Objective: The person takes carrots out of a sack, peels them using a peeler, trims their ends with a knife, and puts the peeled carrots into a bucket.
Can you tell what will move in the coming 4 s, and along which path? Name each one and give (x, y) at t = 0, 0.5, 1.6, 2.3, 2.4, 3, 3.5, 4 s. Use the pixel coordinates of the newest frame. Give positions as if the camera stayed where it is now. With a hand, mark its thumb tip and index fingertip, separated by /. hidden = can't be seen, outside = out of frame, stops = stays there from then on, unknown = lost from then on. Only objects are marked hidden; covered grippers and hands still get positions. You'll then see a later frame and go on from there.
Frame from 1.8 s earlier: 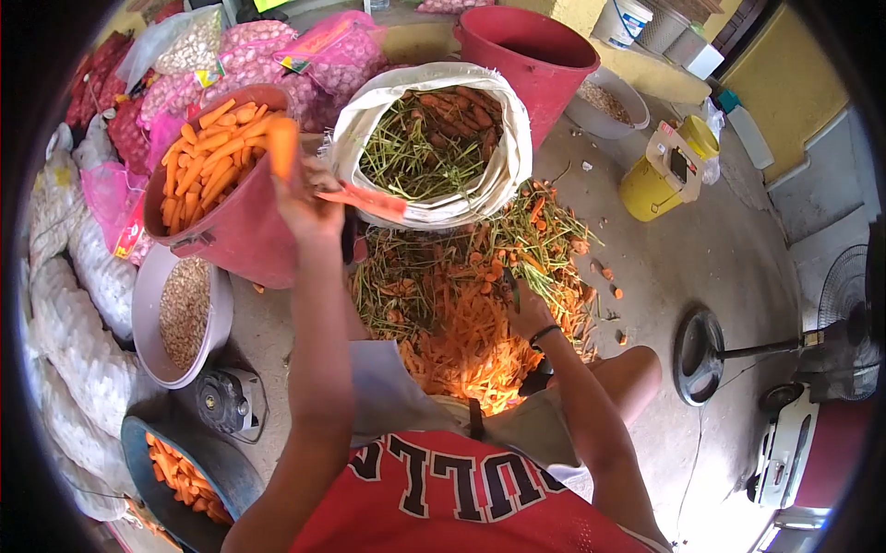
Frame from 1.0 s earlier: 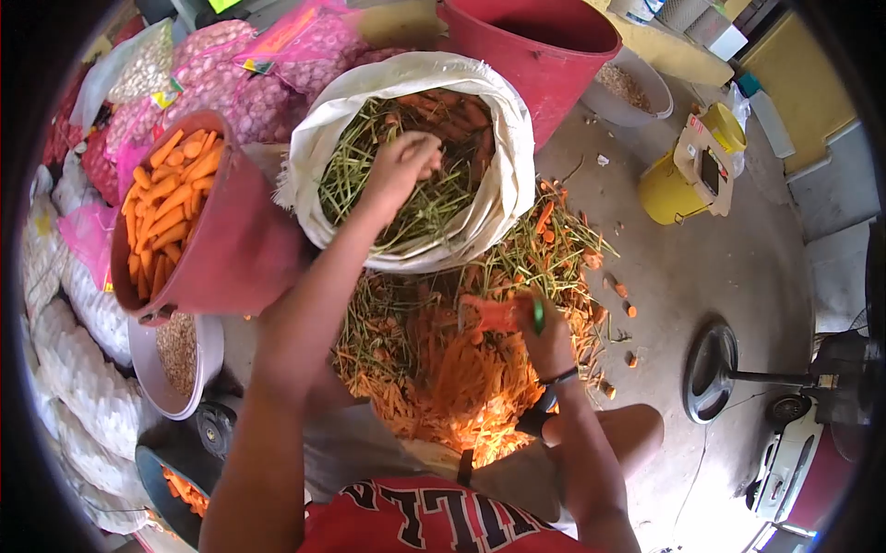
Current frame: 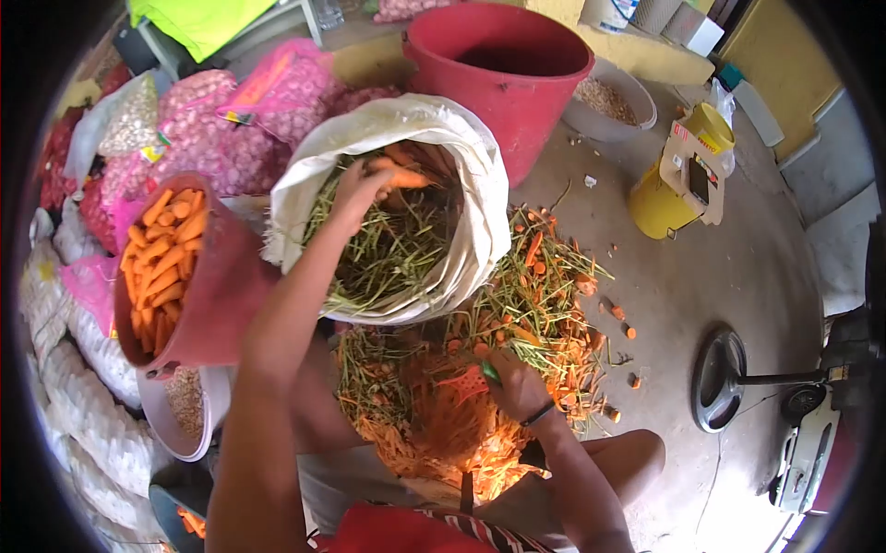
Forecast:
orange-red peeler: (464, 383) (460, 439) (453, 453) (451, 464) (494, 414) (454, 464) (495, 420) (453, 465)
green-handled knife: (486, 369) (476, 414) (498, 436) (485, 454) (537, 406) (482, 460) (540, 410) (495, 455)
thick tapered carrot: (400, 174) (408, 409) (448, 436) (439, 438) (437, 448) (436, 446) (435, 452) (429, 441)
left hand: (391, 172)/(386, 166) (413, 412)/(407, 380) (442, 433)/(457, 412) (439, 426)/(457, 406) (438, 434)/(456, 416) (437, 434)/(460, 422) (438, 437)/(457, 420) (433, 425)/(454, 417)
right hand: (490, 374)/(483, 354) (476, 423)/(477, 403) (469, 445)/(492, 415) (454, 460)/(474, 432) (499, 409)/(534, 384) (457, 456)/(483, 432) (495, 418)/(530, 392) (456, 465)/(488, 430)

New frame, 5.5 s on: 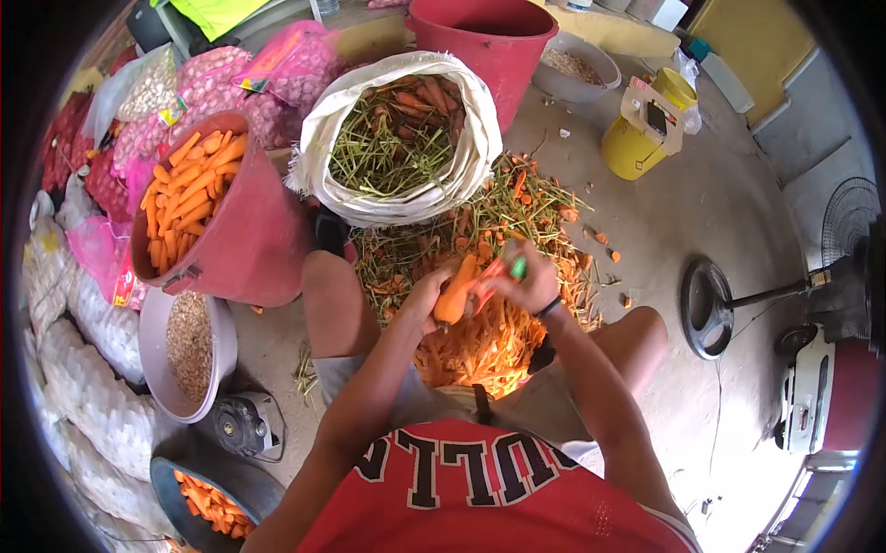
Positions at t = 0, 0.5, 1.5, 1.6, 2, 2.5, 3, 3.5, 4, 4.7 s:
green-handled knife: (518, 267) (502, 260) (477, 254) (476, 255) (485, 274) (489, 266) (462, 272) (462, 290) (514, 264) (465, 289)
thick tapered carrot: (455, 289) (446, 275) (456, 262) (455, 263) (457, 262) (440, 256) (448, 273) (454, 273) stops
left hand: (458, 262)/(476, 271) (435, 244)/(457, 250) (440, 246)/(442, 243) (440, 247)/(442, 244) (444, 247)/(443, 242) (422, 239)/(428, 233) (439, 248)/(458, 250) (445, 248)/(464, 252) (446, 248)/(463, 250) (445, 246)/(466, 245)
right hand: (485, 281)/(506, 250) (486, 271)/(504, 247) (454, 285)/(478, 243) (455, 286)/(477, 252) (464, 283)/(482, 274) (472, 281)/(488, 252) (449, 314)/(469, 264) (455, 315)/(470, 284) (496, 273)/(502, 262) (474, 299)/(476, 281)

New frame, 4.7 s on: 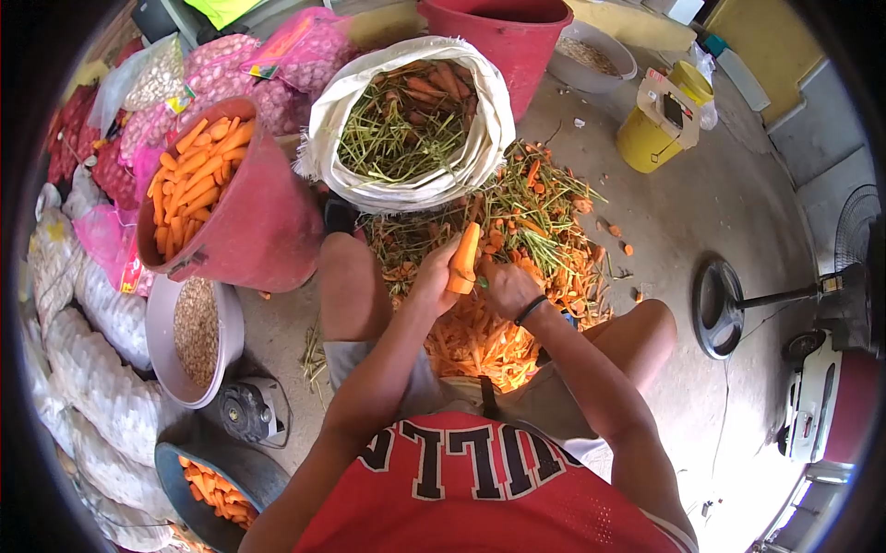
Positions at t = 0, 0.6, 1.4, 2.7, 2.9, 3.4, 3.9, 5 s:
orange-red peeler: hidden (470, 287) (481, 231) (502, 252) (503, 270) (496, 285) (487, 294) (517, 246)
green-handled knife: (475, 278) (504, 310) (509, 204) (508, 228) (507, 242) (510, 254) (493, 267) (552, 232)
thick tapered carrot: (464, 259) (440, 254) (216, 106) hidden hidden hidden hidden hidden
long carrot: hidden hidden hidden (428, 131) (414, 141) (452, 254) (478, 267) (468, 288)
left hand: (455, 234)/(476, 233) (428, 225)/(462, 218) (258, 111)/(287, 92) (430, 140)/(436, 122) (423, 149)/(423, 128) (445, 244)/(454, 237) (475, 260)/(477, 256) (466, 262)/(480, 256)
right hand: (483, 289)/(486, 270) (481, 275)/(472, 270) (496, 203)/(497, 197) (512, 236)/(510, 222) (515, 249)/(508, 237) (511, 258)/(508, 246) (495, 274)/(499, 259) (515, 250)/(539, 216)

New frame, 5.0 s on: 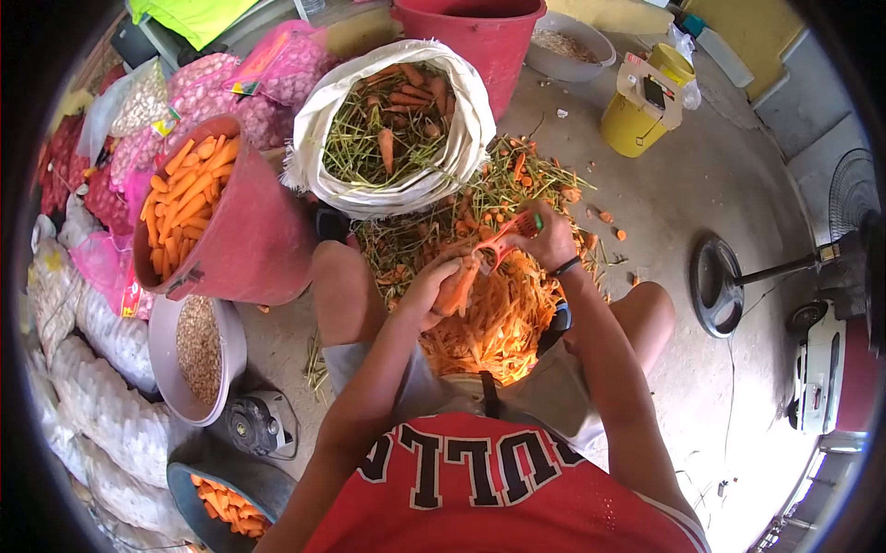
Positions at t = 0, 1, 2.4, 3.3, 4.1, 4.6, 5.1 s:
orange-red peeler: (504, 238) (476, 276) (470, 283) (506, 232) (470, 283) (497, 238) (466, 288)
green-handled knife: (537, 221) (509, 253) (503, 255) (544, 215) (502, 259) (537, 220) (497, 260)
right hand: (502, 242)/(523, 206) (475, 277)/(492, 237) (473, 277)/(486, 236) (508, 232)/(530, 204) (475, 277)/(488, 233) (500, 235)/(524, 206) (467, 285)/(482, 242)

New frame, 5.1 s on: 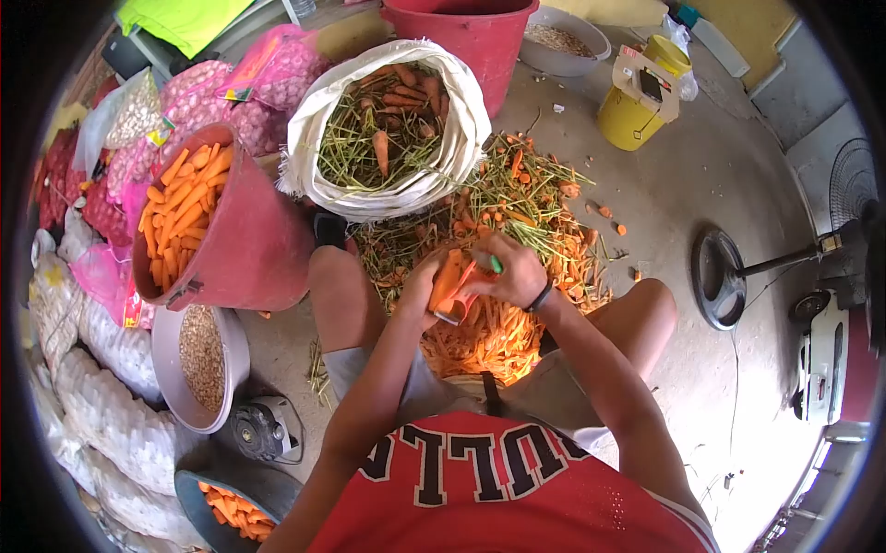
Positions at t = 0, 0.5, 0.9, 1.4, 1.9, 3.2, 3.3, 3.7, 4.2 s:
orange-red peeler: (464, 292) (494, 239) (508, 229) (475, 284) (464, 293) (484, 287) (486, 286) (467, 269) (479, 282)
green-handled knife: (494, 263) (527, 223) (544, 213) (490, 260) (468, 270) (487, 266) (489, 264) (485, 243) (490, 251)
slender tapered carrot: (381, 151) (381, 151) (381, 151) (381, 151) (381, 151) (381, 151) (391, 131) (422, 225) (466, 251)
left hand: (447, 251)/(465, 245) (450, 260)/(464, 256) (454, 260)/(468, 260) (448, 262)/(452, 257) (453, 268)/(451, 262) (390, 130)/(377, 124) (376, 115)/(363, 109) (420, 216)/(425, 211) (473, 258)/(467, 246)
right hand: (465, 288)/(479, 245) (491, 247)/(509, 213) (508, 225)/(533, 197) (485, 264)/(485, 249) (467, 274)/(469, 257) (484, 270)/(493, 261) (488, 269)/(495, 259) (480, 246)/(483, 231) (487, 258)/(493, 246)

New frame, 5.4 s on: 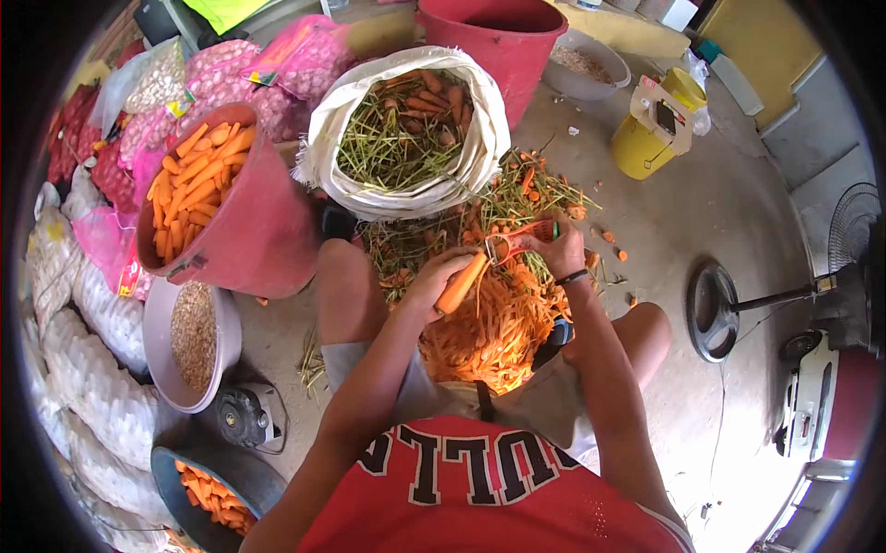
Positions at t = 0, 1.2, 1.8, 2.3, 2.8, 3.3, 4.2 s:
orange-red peeler: (515, 242) (486, 282) (513, 248) (475, 294) (510, 251) (523, 259) (456, 298)
green-handled knife: (555, 228) (517, 261) (551, 233) (507, 268) (553, 236) (541, 240) (469, 272)
slender tapered carrot: (461, 282) (461, 280) (463, 286) (463, 283) (450, 288) (460, 302) (445, 270)
left hand: (466, 255)/(477, 250) (468, 253)/(480, 251) (470, 261)/(479, 259) (468, 252)/(476, 249) (456, 253)/(466, 257) (480, 270)/(485, 278) (454, 274)/(452, 266)
right hand: (516, 243)/(538, 219) (486, 277)/(501, 245) (512, 247)/(537, 221) (477, 290)/(492, 247) (511, 250)/(537, 224) (523, 248)/(537, 232) (466, 279)/(466, 262)

